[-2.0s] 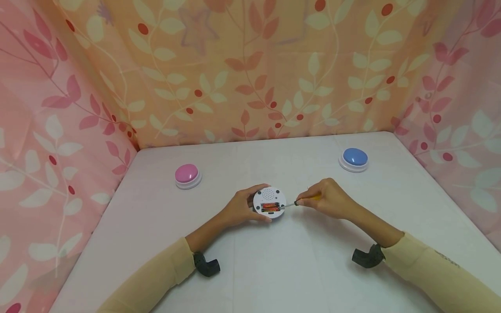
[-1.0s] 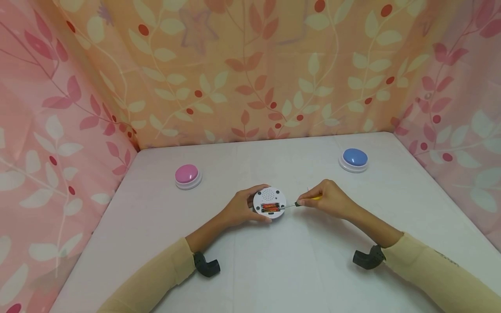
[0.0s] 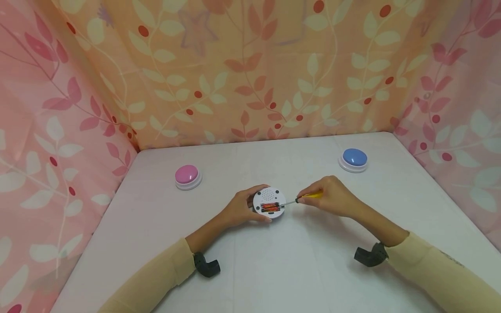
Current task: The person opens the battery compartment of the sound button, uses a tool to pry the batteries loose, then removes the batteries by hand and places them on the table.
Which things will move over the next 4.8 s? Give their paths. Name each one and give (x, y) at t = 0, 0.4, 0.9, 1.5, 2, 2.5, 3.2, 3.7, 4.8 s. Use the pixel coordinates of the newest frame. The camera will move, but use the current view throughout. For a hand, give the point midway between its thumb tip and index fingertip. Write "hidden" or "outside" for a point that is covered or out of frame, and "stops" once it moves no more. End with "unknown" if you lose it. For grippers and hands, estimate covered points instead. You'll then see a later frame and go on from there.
yellow-handled screwdriver: (308, 197) (316, 198) (331, 201) (327, 205) (325, 195) stops
right hand: (299, 202) (309, 202) (326, 205) (330, 209) (321, 205) (294, 200) (277, 204) stops

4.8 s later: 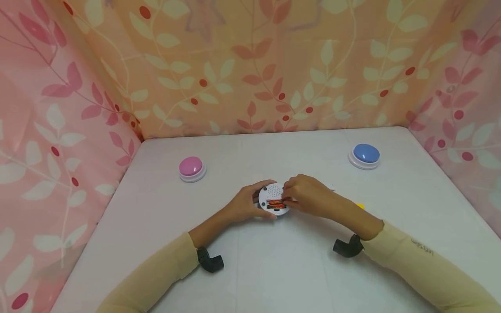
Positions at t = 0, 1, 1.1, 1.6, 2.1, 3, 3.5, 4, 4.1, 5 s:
red and black battery: (276, 202) (286, 172) (288, 166) (291, 151) stops
right hand: (283, 204) (294, 177) (295, 170) (295, 153) (292, 153) (292, 150) (293, 156) (289, 178) (288, 184) (280, 211)

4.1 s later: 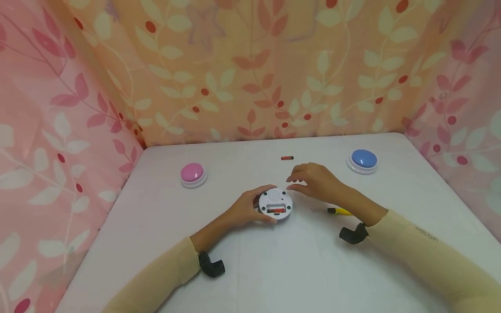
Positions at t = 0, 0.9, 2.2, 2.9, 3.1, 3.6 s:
red and black battery: (276, 210) (276, 210) (276, 211) (280, 193) (284, 180) (287, 164)
right hand: (287, 188) (280, 215) (279, 215) (285, 195) (288, 182) (290, 166)

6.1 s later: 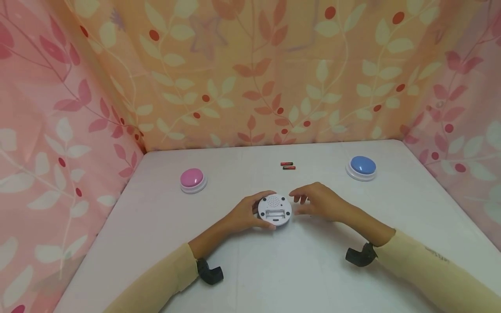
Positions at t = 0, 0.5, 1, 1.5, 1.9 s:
white round sound button with open battery compartment: (275, 210) (274, 210) (273, 205) (266, 186) (263, 175)
left hand: (275, 210) (275, 210) (273, 205) (266, 187) (262, 175)
right hand: (291, 206) (287, 212) (284, 205) (277, 187) (273, 176)

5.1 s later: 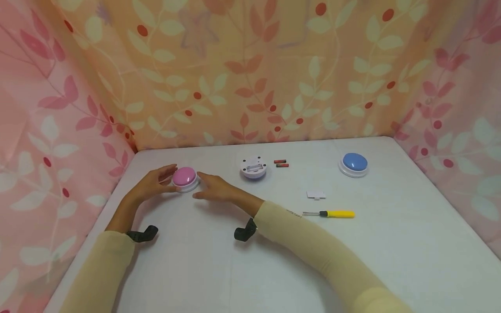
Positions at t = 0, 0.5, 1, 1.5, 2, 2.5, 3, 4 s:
pink sound button with white base: (186, 179) (185, 179) (188, 178) (201, 178) (220, 183) (238, 201) (249, 199) (262, 201)
left hand: (176, 177) (180, 179) (182, 177) (193, 177) (210, 181) (231, 197) (239, 197) (254, 208)
right hand: (193, 183) (191, 184) (196, 184) (212, 181) (229, 182) (244, 198) (255, 197) (271, 202)

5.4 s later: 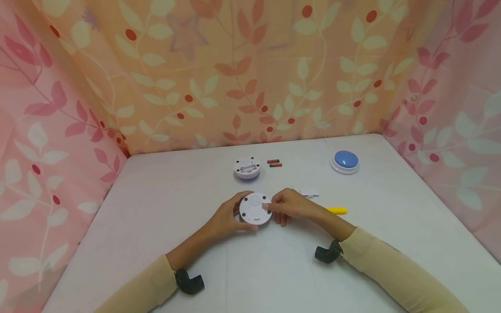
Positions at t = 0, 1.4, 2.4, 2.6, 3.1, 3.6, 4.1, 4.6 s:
right hand: (268, 213) (255, 218) (257, 224) stops

